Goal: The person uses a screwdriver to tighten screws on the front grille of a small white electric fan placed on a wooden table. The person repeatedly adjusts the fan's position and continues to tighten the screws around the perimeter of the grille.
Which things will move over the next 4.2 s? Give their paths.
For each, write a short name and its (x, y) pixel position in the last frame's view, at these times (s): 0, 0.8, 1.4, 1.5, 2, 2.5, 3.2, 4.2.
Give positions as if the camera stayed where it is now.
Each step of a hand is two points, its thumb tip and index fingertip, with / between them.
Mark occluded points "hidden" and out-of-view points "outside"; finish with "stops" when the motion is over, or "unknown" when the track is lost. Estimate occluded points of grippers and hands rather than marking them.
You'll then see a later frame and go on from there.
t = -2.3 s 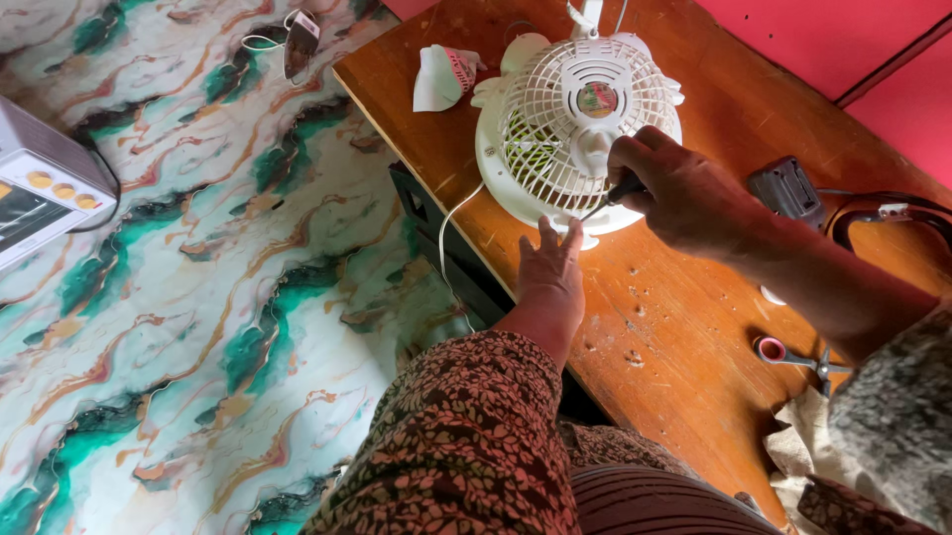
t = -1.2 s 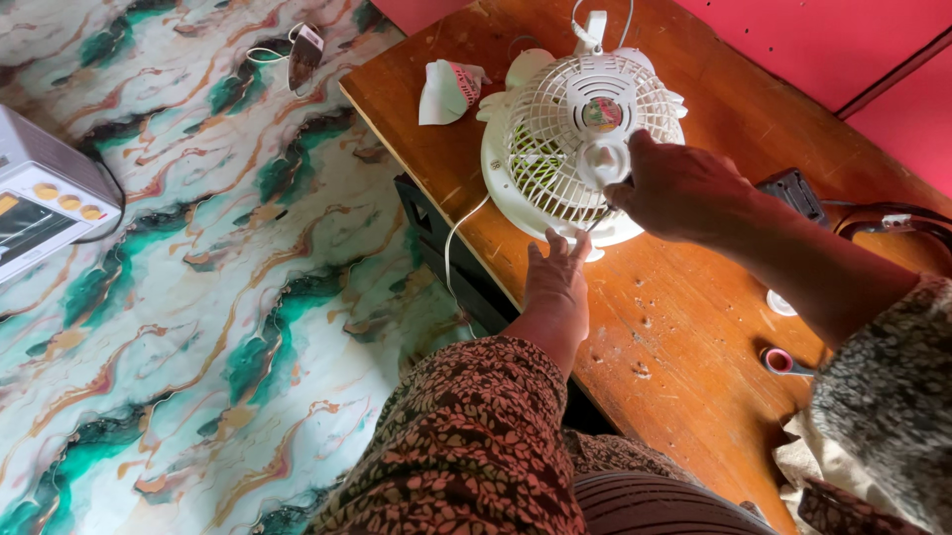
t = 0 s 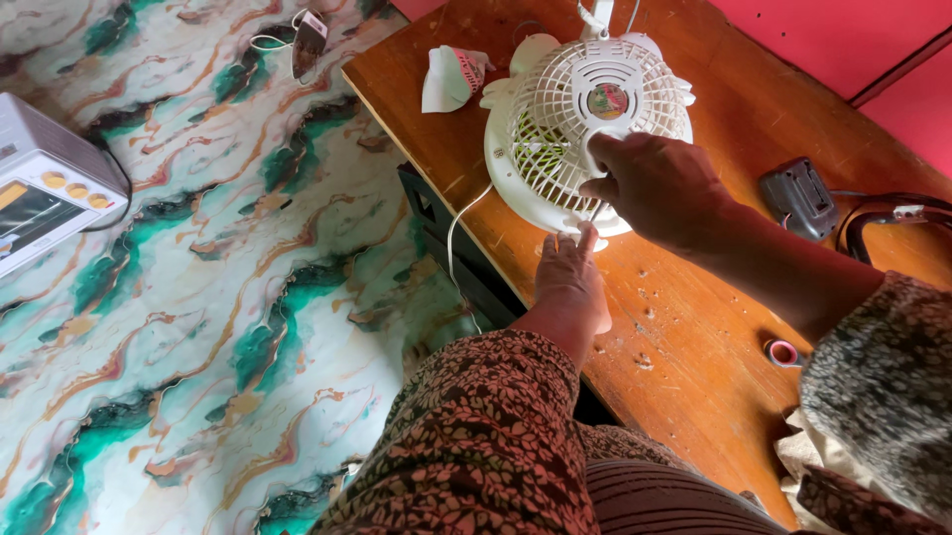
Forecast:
black-handled screwdriver: (607, 193) (622, 193) (625, 200) (625, 205) (634, 197) (637, 202) (633, 206) (635, 193)
left hand: (587, 310)/(578, 258) (577, 309)/(574, 260) (585, 312)/(578, 262) (583, 314)/(579, 264) (576, 302)/(588, 216) (570, 304)/(588, 230) (566, 293)/(584, 230) (580, 315)/(580, 258)
right hand: (585, 190)/(607, 167) (613, 190)/(619, 168) (620, 194)/(637, 181) (613, 195)/(639, 180) (635, 188)/(656, 176) (648, 185)/(661, 184) (633, 219)/(646, 165) (622, 191)/(667, 182)

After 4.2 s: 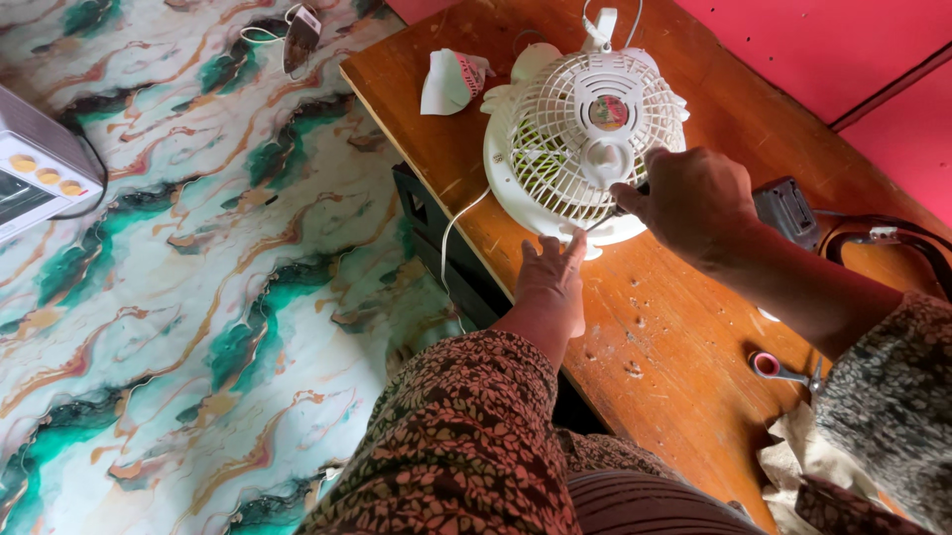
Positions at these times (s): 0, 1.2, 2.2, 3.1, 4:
black-handled screwdriver: (628, 201) (611, 201) (620, 198) (626, 206) (610, 193)
left hand: (567, 320)/(569, 263) (577, 324)/(572, 271) (575, 320)/(575, 263) (562, 306)/(578, 229) (572, 308)/(576, 252)
right hand: (615, 197)/(660, 191) (603, 209)/(607, 173) (633, 198)/(635, 166) (628, 199)/(652, 182) (614, 199)/(617, 174)

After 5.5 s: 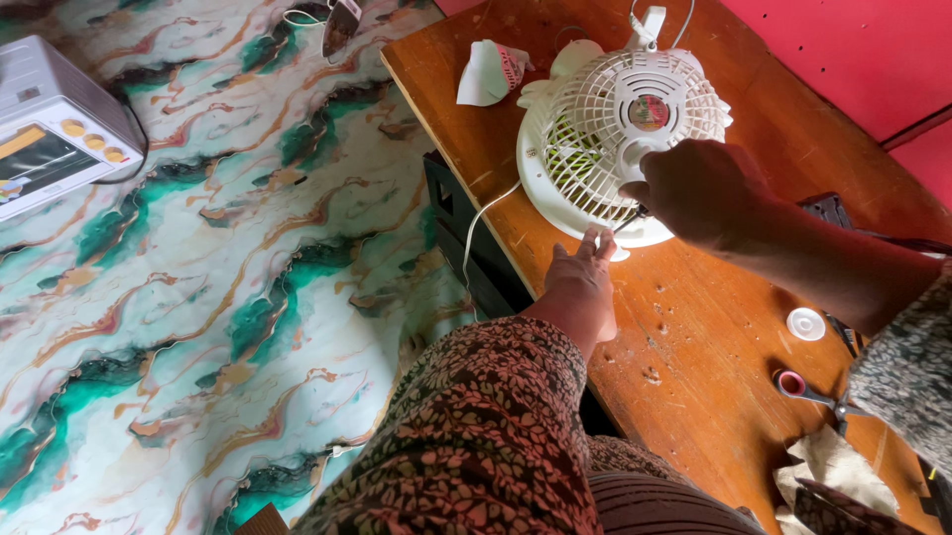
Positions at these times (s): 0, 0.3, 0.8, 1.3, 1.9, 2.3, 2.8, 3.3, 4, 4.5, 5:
black-handled screwdriver: (643, 210) (651, 206) (650, 206) (643, 198) (648, 208) (659, 203) (657, 197) (657, 200) (661, 221) (652, 220) (652, 221)
small white electric fan: (622, 146) (620, 146) (626, 143) (624, 143) (621, 143) (623, 146) (624, 145) (624, 147) (615, 137) (603, 143) (600, 149)
left hand: (599, 321)/(601, 277) (597, 321)/(602, 271) (596, 318)/(598, 271) (599, 314)/(602, 271) (585, 316)/(605, 253) (576, 313)/(608, 248) (579, 301)/(609, 245) (575, 299)/(607, 248) (642, 99)/(533, 83) (641, 161)/(544, 121) (636, 169)/(538, 121)
right hand: (622, 198)/(663, 193) (643, 214)/(664, 187) (648, 221)/(663, 188) (633, 197)/(642, 162) (633, 210)/(673, 191) (655, 206)/(669, 186) (659, 204)/(649, 170) (650, 200)/(676, 179) (670, 212)/(673, 218) (643, 218)/(678, 218) (640, 238)/(628, 190)

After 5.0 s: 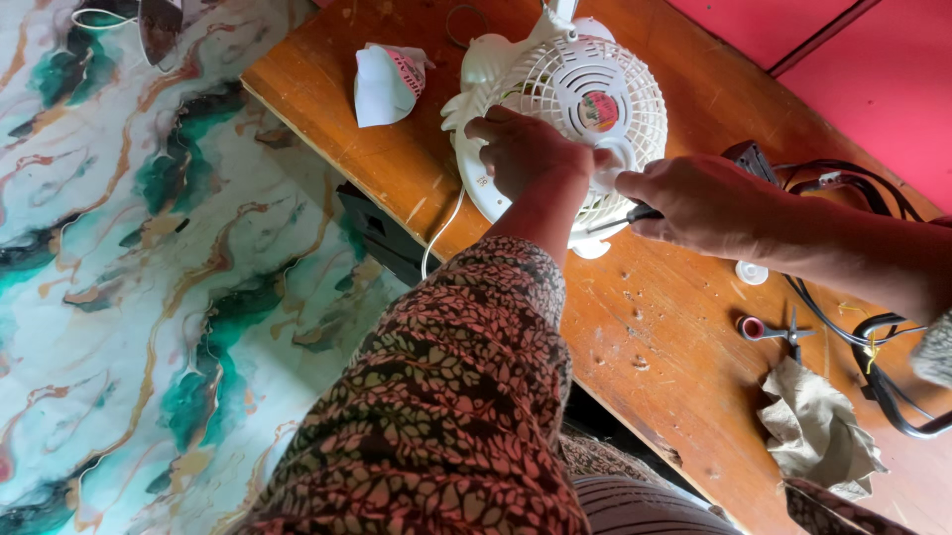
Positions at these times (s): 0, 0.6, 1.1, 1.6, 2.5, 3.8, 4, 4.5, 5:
black-handled screwdriver: (637, 214) (647, 214) (653, 226) (633, 223) (644, 223) (640, 222) (637, 216) (638, 213) (645, 213)
left hand: (603, 154)/(482, 112) (607, 160)/(491, 76) (606, 167)/(499, 79) stops
right hand: (629, 236)/(603, 182) (665, 231)/(669, 214) (658, 210)/(683, 220) (629, 221)/(655, 215) (642, 210)/(683, 205) (636, 216)/(677, 200) (620, 217)/(631, 195) (630, 202)/(652, 182) (624, 215)/(665, 196)

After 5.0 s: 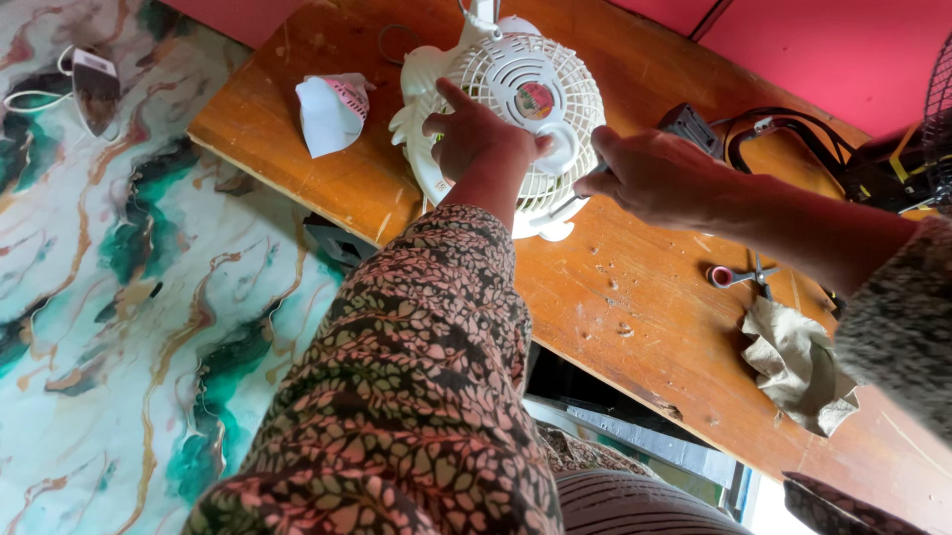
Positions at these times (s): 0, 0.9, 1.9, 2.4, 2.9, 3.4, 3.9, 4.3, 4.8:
black-handled screwdriver: (591, 181) (589, 187) (569, 171) (589, 183) (607, 194) (583, 184) (616, 187) (582, 189) (605, 176)
left hand: (546, 141)/(427, 82) (484, 203)/(452, 221) (494, 216)/(446, 214) stops
right hand: (572, 187)/(606, 162) (599, 198)/(615, 168) (547, 175)/(585, 147) (586, 207)/(595, 169) (599, 180)/(619, 210) (579, 184)/(600, 170) (611, 161)/(618, 188) (584, 195)/(588, 189) (614, 169)/(621, 169)

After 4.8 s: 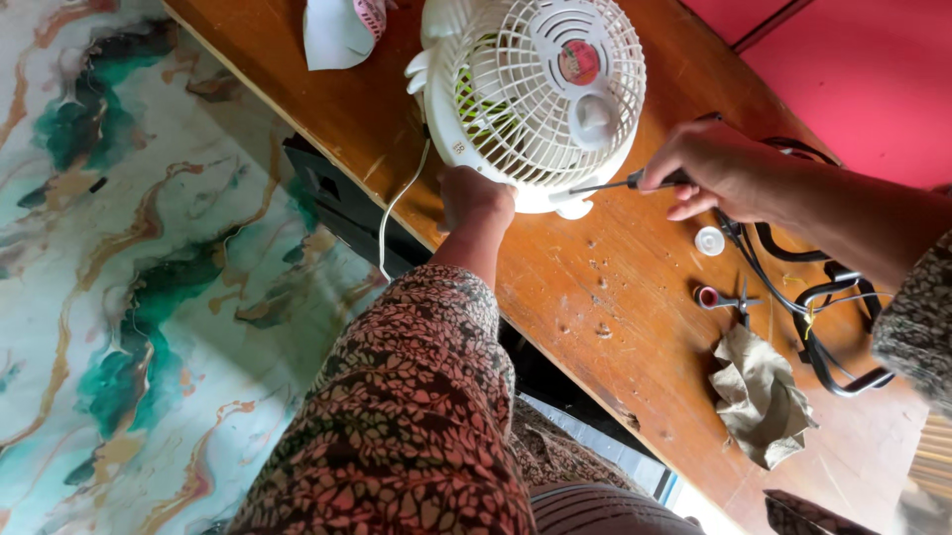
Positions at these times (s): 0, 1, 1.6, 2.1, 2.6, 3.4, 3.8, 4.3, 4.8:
black-handled screwdriver: (635, 181) (622, 194) (618, 174) (621, 165) (628, 190) (626, 173) (609, 193) (611, 178) (619, 182)
right hand: (647, 177)/(653, 178) (622, 204)/(603, 188) (627, 194)/(618, 177) (640, 179)/(645, 164) (624, 177)/(645, 189) (639, 184)/(640, 161) (617, 183)/(616, 194) (605, 192)/(594, 178) (632, 191)/(640, 183)

